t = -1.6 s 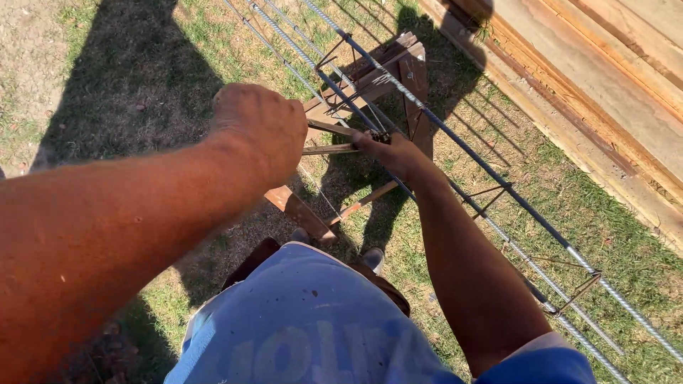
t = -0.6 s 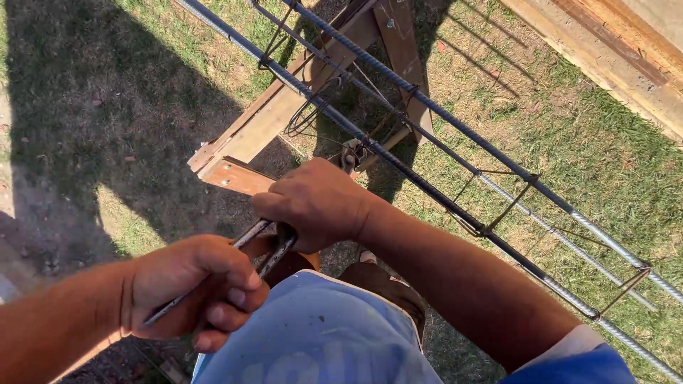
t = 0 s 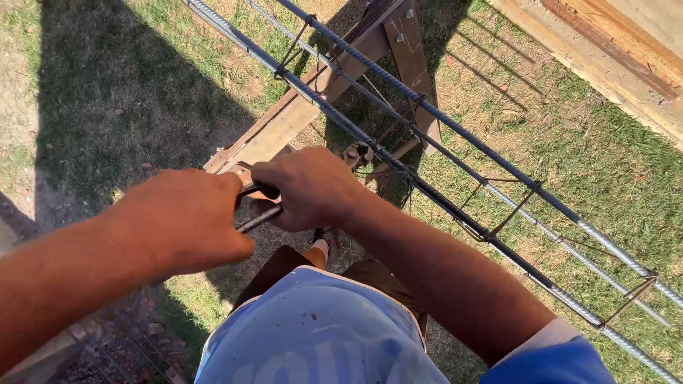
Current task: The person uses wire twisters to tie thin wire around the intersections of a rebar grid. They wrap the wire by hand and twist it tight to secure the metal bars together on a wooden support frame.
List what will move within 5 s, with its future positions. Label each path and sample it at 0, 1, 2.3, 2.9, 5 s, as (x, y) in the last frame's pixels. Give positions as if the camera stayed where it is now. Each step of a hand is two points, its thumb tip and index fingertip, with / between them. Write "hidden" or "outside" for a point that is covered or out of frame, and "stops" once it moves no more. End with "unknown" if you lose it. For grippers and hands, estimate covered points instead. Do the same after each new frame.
steel end-cutting pliers (wire twisters): (261, 203) (264, 233) (134, 256) outside hidden
looped thin tie wire: (406, 187) (406, 187) (106, 290) outside outside
left hand: (234, 238)/(224, 218) (253, 277)/(246, 275) (104, 309)/(107, 306) outside outside
right hand: (265, 206)/(269, 192) (265, 204)/(269, 201) (41, 258)/(65, 230) outside outside

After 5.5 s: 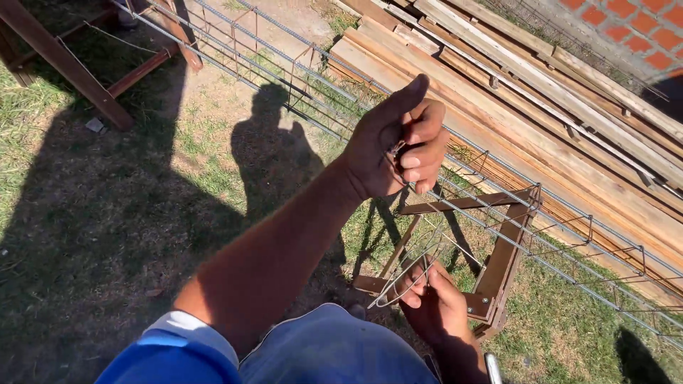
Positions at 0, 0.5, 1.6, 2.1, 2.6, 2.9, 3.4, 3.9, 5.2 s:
steel end-cutting pliers (wire twisters): (493, 369) outside outside outside outside outside outside outside outside
looped thin tie wire: (411, 269) (385, 312) outside outside outside outside outside outside (509, 311)
left hand: (424, 80)/(411, 137) (504, 197)/(466, 208) (527, 289)/(527, 292) outside outside outside outside outside (532, 235)/(532, 261)
right hand: (429, 271)/(420, 275) (453, 252)/(434, 250) (550, 315)/(528, 335) outside outside outside outside outside (510, 293)/(495, 285)

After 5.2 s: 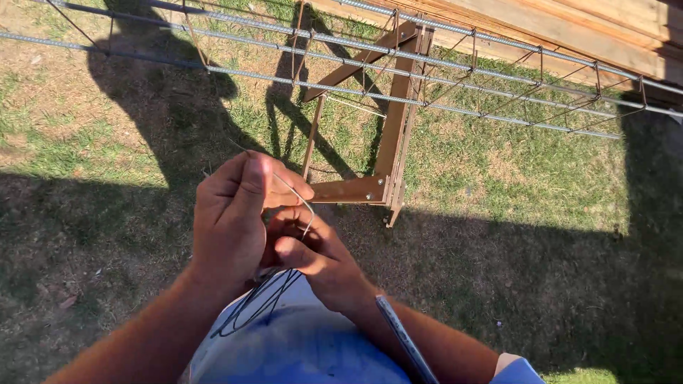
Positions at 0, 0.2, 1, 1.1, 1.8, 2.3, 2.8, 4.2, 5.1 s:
steel end-cutting pliers (wire twisters): (403, 336) (404, 328) (475, 287) (467, 323) (413, 191) (379, 226) (415, 285) (533, 285) (560, 267)
looped thin tie wire: (269, 283) (267, 266) (341, 187) (357, 204) (310, 182) (341, 217) (403, 263) (469, 335) outside
left hand: (263, 161)/(296, 191) (278, 149)/(288, 185) (340, 222)/(352, 221) (359, 236)/(369, 232) (363, 184)/(352, 172) (357, 206)/(349, 220) (410, 272)/(393, 274) (520, 304)/(503, 319) (504, 359)/(507, 314)
right hand: (283, 246)/(277, 232) (272, 242)/(263, 261) (506, 312)/(440, 305) (429, 328)/(416, 324) (483, 160)/(473, 143) (440, 228)/(433, 213) (426, 315)/(432, 272) (531, 306)/(512, 316) (557, 303)/(537, 296)

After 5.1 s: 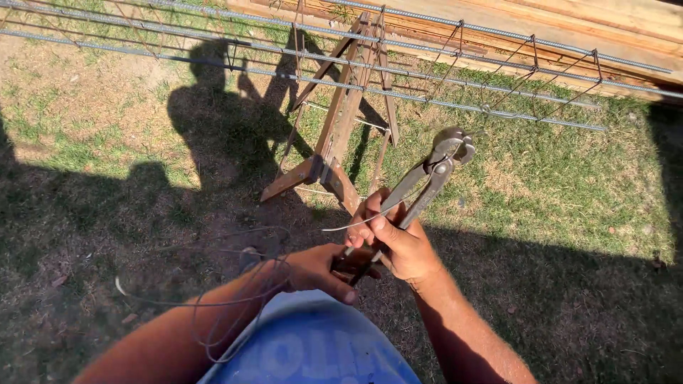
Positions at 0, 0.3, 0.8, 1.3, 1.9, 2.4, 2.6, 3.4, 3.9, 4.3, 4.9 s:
steel end-cutting pliers (wire twisters): (411, 197) (405, 177) (385, 176) (369, 170) (320, 176) (335, 173) (345, 175) (353, 137) (329, 92) (308, 60) (288, 90)
looped thin tie wire: (235, 288) (215, 297) (190, 318) (173, 318) (347, 154) (296, 195) (297, 170) (296, 145) (197, 65) (154, 43) (119, 79)
left hand: (355, 303)/(381, 264) (364, 308)/(386, 234) (363, 276)/(344, 271) (344, 278)/(348, 265) (339, 184)/(319, 88) (364, 113)/(311, 122) (339, 100)/(310, 124) (348, 25)/(320, 58) outside outside outside
right hand: (376, 218)/(373, 221) (364, 225)/(358, 223) (340, 215)/(337, 238) (328, 206)/(333, 232) (306, 201)/(310, 224) (308, 196)/(321, 230) (322, 201)/(328, 233) (326, 175)/(331, 207) (320, 127)/(339, 145) (293, 93)/(315, 117) (278, 103)/(294, 129)

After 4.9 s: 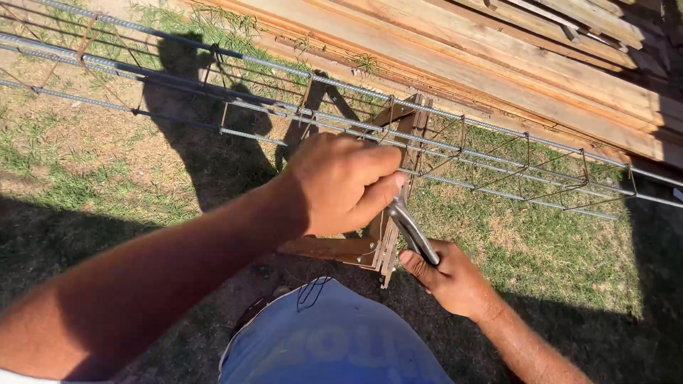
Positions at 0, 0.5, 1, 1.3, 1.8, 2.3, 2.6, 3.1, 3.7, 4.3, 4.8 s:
steel end-cutting pliers (wire twisters): (411, 229) (392, 229) (378, 252) (386, 260) (411, 236) (412, 275) (401, 291) (453, 319) (417, 327) (348, 254) (366, 253)
looped thin tie wire: (317, 283) (288, 288) (280, 309) (308, 276) (270, 253) (350, 293) (294, 238) (458, 254) (382, 163) (375, 181) (377, 184)
left hand: (394, 173)/(379, 186) (372, 170)/(372, 177) (335, 210)/(317, 235) (333, 228)/(313, 251) (287, 170)/(281, 175) (352, 301)/(335, 308) (294, 233)/(286, 253) (458, 237)/(459, 253) (378, 140)/(370, 149) (379, 124)/(378, 142) (391, 130)/(386, 139)
right hand: (404, 245)/(415, 270) (390, 258)/(401, 286) (380, 278)/(390, 300) (389, 286)/(395, 299) (401, 271)/(411, 301) (409, 292)/(403, 320) (417, 306)/(425, 298) outside (404, 151)/(414, 124) (382, 139)/(395, 145) (384, 139)/(397, 145)

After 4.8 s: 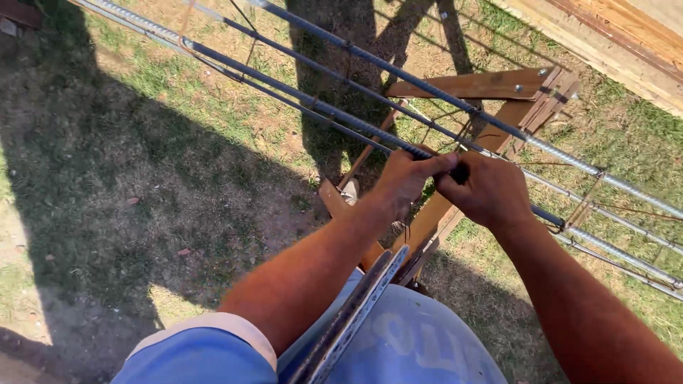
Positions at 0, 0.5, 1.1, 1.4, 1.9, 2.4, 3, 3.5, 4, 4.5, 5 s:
steel end-cutting pliers (wire twisters): (352, 315) (382, 304) (386, 308) (339, 304) (325, 302) (315, 293) (335, 302) (330, 297) (337, 301) (325, 320) (313, 339)
looped thin tie wire: (408, 226) (438, 185) (472, 154) (420, 161) (317, 99) (317, 94) (314, 83) (317, 85) (352, 128) (392, 177) (437, 234)
left hand: (461, 157)/(449, 164) (460, 155)/(441, 174) (465, 159)/(444, 176) (404, 159)/(403, 156) (313, 98)/(322, 90) (321, 101)/(326, 93) (324, 85)/(321, 85) (327, 86)/(323, 86) (328, 83)/(325, 86) (309, 83)/(280, 78) (439, 241)/(419, 229)
right hand: (442, 171)/(461, 181) (446, 173)/(461, 181) (447, 177)/(461, 185) (434, 169)/(462, 189) (436, 172)/(462, 186) (440, 172)/(458, 179) (439, 168)/(457, 182) (448, 156)/(457, 183) (455, 157)/(457, 181) (471, 149)/(459, 168) (449, 214)/(432, 202)

